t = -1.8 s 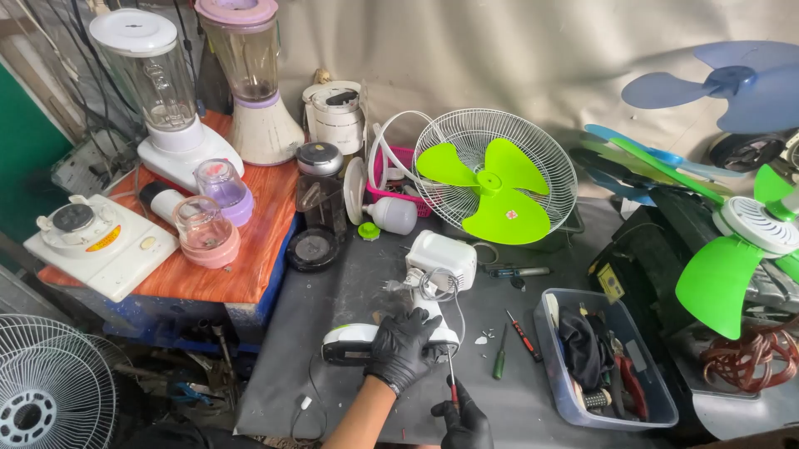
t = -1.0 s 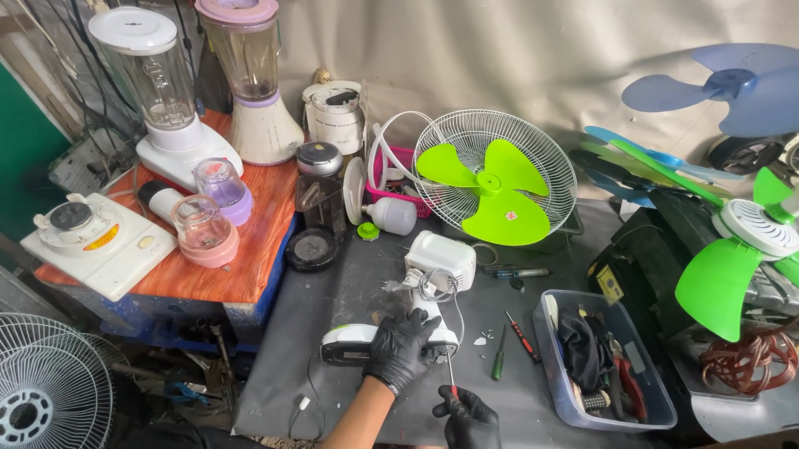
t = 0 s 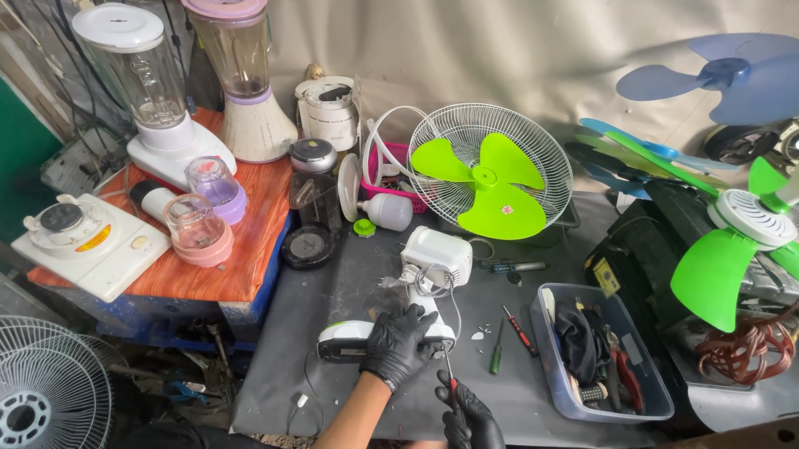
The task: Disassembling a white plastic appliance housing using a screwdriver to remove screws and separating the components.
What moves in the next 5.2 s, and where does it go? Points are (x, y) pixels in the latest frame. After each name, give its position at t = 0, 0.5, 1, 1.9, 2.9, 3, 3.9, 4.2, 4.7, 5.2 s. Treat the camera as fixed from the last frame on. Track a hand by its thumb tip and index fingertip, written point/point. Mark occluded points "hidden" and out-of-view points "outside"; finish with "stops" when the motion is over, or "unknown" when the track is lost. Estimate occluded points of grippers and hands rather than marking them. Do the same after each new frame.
right hand: (460, 391)/(441, 373) (443, 396)/(441, 384) (448, 392)/(442, 377) (452, 394)/(447, 374) (452, 396)/(440, 379) (442, 397)/(448, 383) (445, 389)/(441, 380) stops

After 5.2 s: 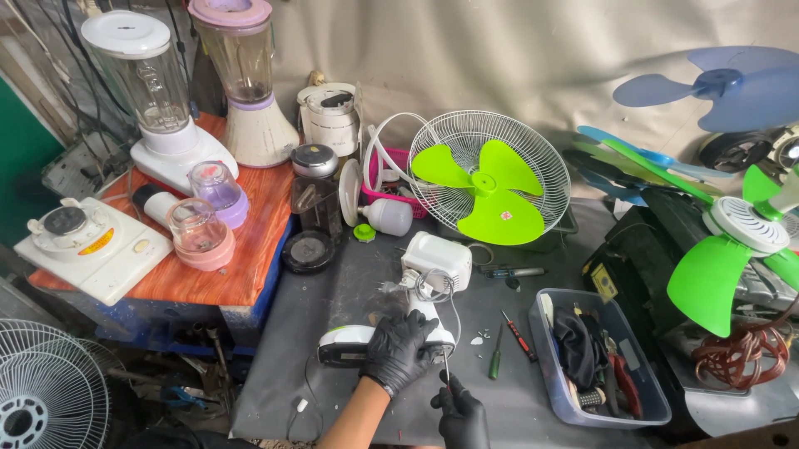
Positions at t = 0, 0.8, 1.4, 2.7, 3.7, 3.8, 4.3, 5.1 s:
left hand: (430, 351)/(435, 322) (438, 351)/(433, 322) (436, 359)/(450, 343) (431, 347)/(449, 326) stops
right hand: (446, 390)/(443, 376) (450, 384)/(436, 372) (454, 380)/(432, 380) (450, 404)/(462, 386) (446, 403)/(453, 388) (449, 406)/(454, 388) (449, 399)/(451, 387) (447, 398)/(446, 385)

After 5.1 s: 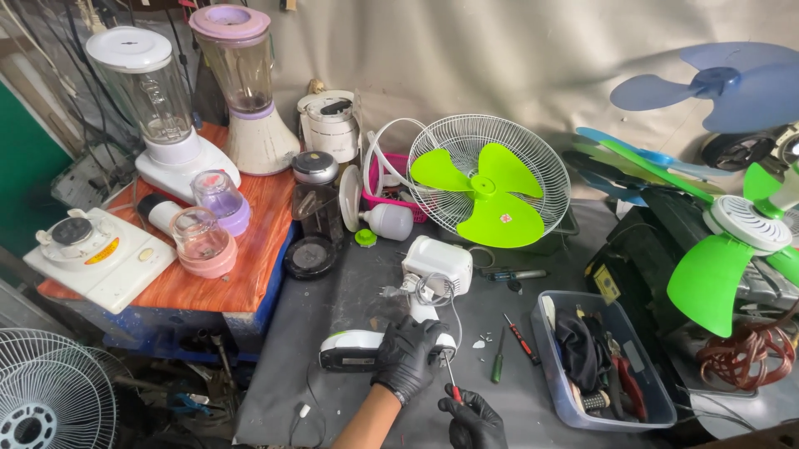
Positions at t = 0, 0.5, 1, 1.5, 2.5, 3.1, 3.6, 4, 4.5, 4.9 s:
right hand: (449, 403)/(448, 389) (448, 401)/(446, 388) (447, 409)/(450, 388) (452, 404)/(443, 384) (454, 398)/(439, 386) (446, 400)/(443, 385) (445, 402)/(456, 382) (449, 394)/(438, 384) (447, 396)/(440, 384) (440, 390)/(436, 373)

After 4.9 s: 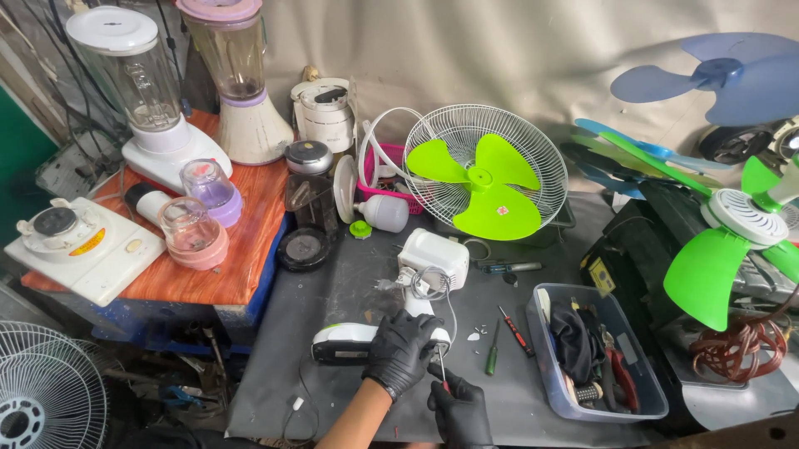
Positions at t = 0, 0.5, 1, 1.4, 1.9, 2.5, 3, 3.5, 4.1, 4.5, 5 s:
long red-handled screwdriver: (447, 389) (446, 388) (446, 389) (448, 391) (451, 390) (450, 391) (450, 388) (452, 402) (450, 369) (445, 362) (445, 362)
left hand: (430, 350)/(440, 324) (432, 348)/(438, 327) (434, 351)/(447, 353) (433, 354)/(447, 353) (433, 356)/(448, 312) (435, 351)/(443, 329) (432, 352)/(442, 329) (426, 351)/(443, 329) (428, 355)/(443, 324) (375, 357)/(386, 318) (357, 357)/(361, 325)
right hand: (435, 383)/(430, 366) (441, 393)/(431, 370) (444, 385)/(434, 367) (447, 399)/(443, 376) (447, 406)/(456, 384) (446, 399)/(442, 385) (449, 399)/(442, 383) (450, 415)/(442, 403) (450, 389)/(460, 365) (454, 374)/(459, 356) (404, 352)/(426, 313)

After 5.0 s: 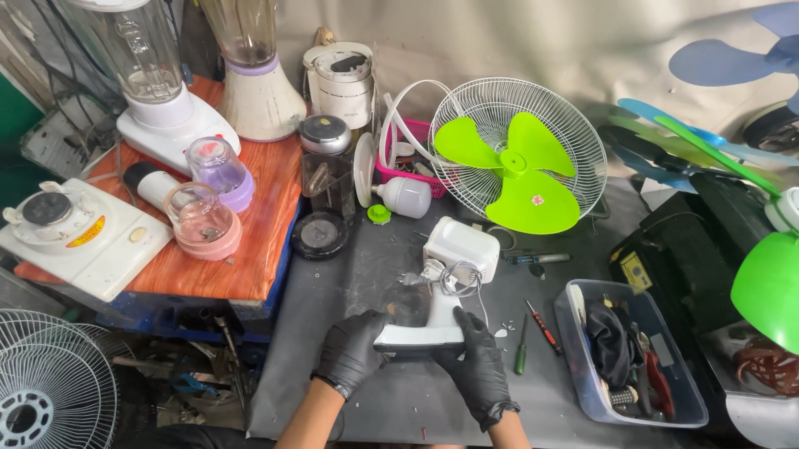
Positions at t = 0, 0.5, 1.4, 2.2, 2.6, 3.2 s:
left hand: (385, 355)/(389, 322) (386, 361)/(385, 326) (431, 345)/(416, 315) (421, 345)/(377, 340) (461, 313)/(428, 292) (472, 303)/(434, 298)
right hand: (435, 351)/(458, 311) (445, 357)/(454, 320) (449, 361)/(481, 320) (446, 363)/(468, 318) stops

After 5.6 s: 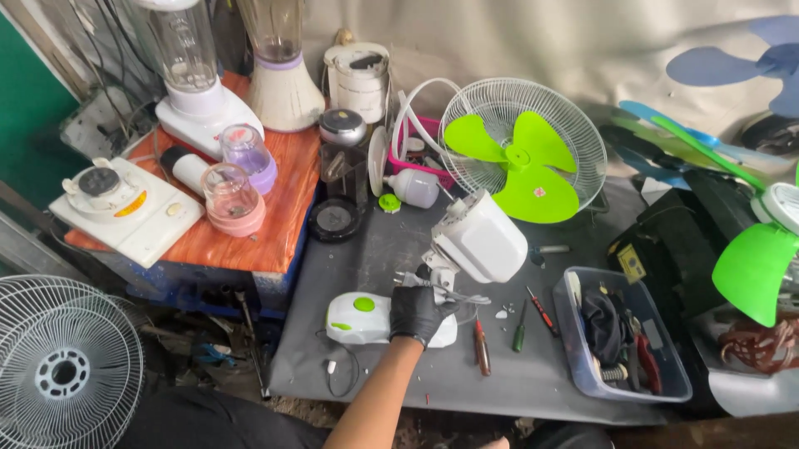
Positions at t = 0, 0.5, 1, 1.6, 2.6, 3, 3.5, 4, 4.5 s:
white fan body with motor and base: (423, 289) (425, 288) (427, 281) (425, 288) (443, 306) (430, 303) (403, 313) (404, 316) (410, 313)
left hand: (460, 300)/(434, 277) (458, 298)/(433, 268) (464, 289)/(440, 285) (456, 307)/(433, 285) (477, 306)/(465, 282) (471, 318)/(445, 287) (412, 333)/(410, 322) (415, 330)/(415, 285) (453, 308)/(417, 298)

